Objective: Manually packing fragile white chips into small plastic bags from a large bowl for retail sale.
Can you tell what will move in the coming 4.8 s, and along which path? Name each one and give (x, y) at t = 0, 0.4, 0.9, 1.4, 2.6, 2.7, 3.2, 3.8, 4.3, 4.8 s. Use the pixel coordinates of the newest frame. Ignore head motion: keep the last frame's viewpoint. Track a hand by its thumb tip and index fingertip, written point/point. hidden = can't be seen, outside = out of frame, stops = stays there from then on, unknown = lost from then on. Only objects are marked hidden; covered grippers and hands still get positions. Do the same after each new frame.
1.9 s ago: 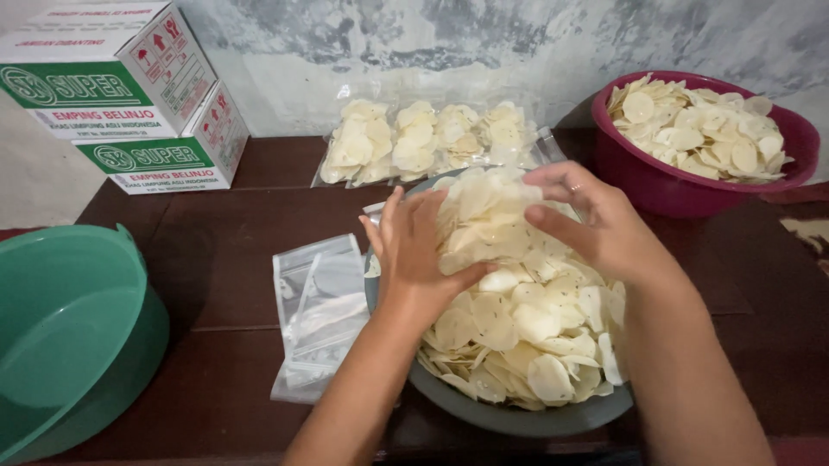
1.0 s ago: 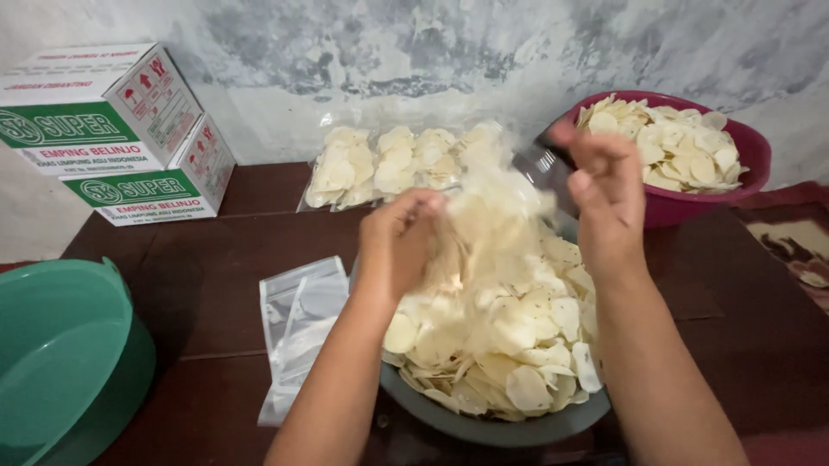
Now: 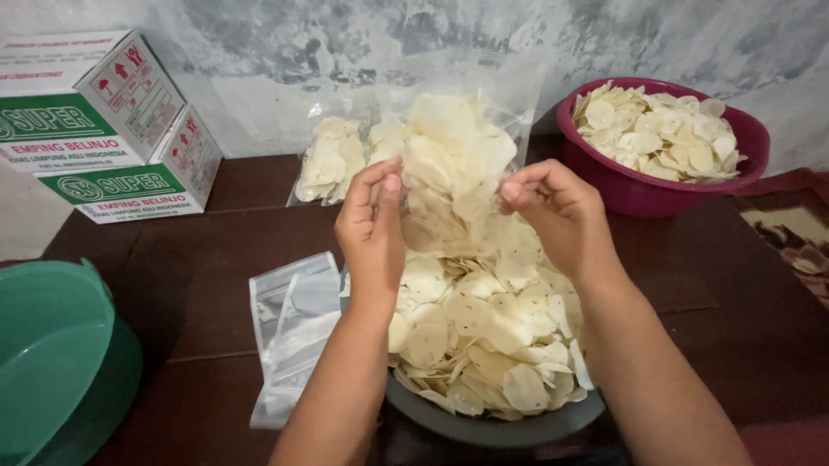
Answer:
clear plastic bag of white chips: (453, 171) (465, 166) (450, 201) (408, 222) (408, 213) (409, 211) (409, 212) (397, 217) (391, 221) (388, 223)
left hand: (396, 178)/(402, 161) (368, 180)/(361, 163) (338, 183)/(413, 205) (337, 196)/(381, 178) (373, 201)/(420, 193) (368, 201)/(420, 190) (365, 202)/(414, 196) (335, 201)/(397, 187) (316, 205)/(384, 187) (316, 206)/(382, 188)
right hand: (503, 188)/(505, 179) (527, 175)/(527, 165) (487, 208)/(493, 172) (547, 227)/(542, 241) (445, 273)/(450, 204) (447, 270)/(452, 206) (462, 256)/(462, 193) (467, 275)/(475, 244) (449, 294)/(450, 263) (448, 290)/(444, 259)

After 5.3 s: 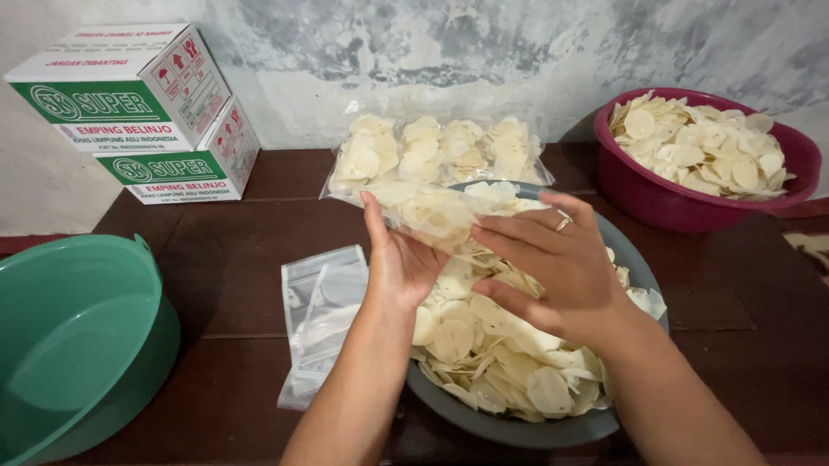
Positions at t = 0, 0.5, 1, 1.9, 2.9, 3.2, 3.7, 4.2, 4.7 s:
left hand: (364, 197)/(429, 183) (391, 212)/(415, 194) (387, 203)/(419, 195) (391, 193)/(433, 194) (392, 197)/(421, 192) (402, 198)/(422, 199) (390, 194)/(416, 192) (394, 195)/(430, 215) (402, 196)/(437, 205)
right hand: (481, 285)/(477, 230) (535, 235)/(513, 198) (545, 247)/(510, 206) (507, 288)/(472, 216) (507, 261)/(480, 236) (514, 247)/(479, 237) (505, 260)/(473, 225) (510, 233)/(498, 229) (513, 226)/(505, 217)

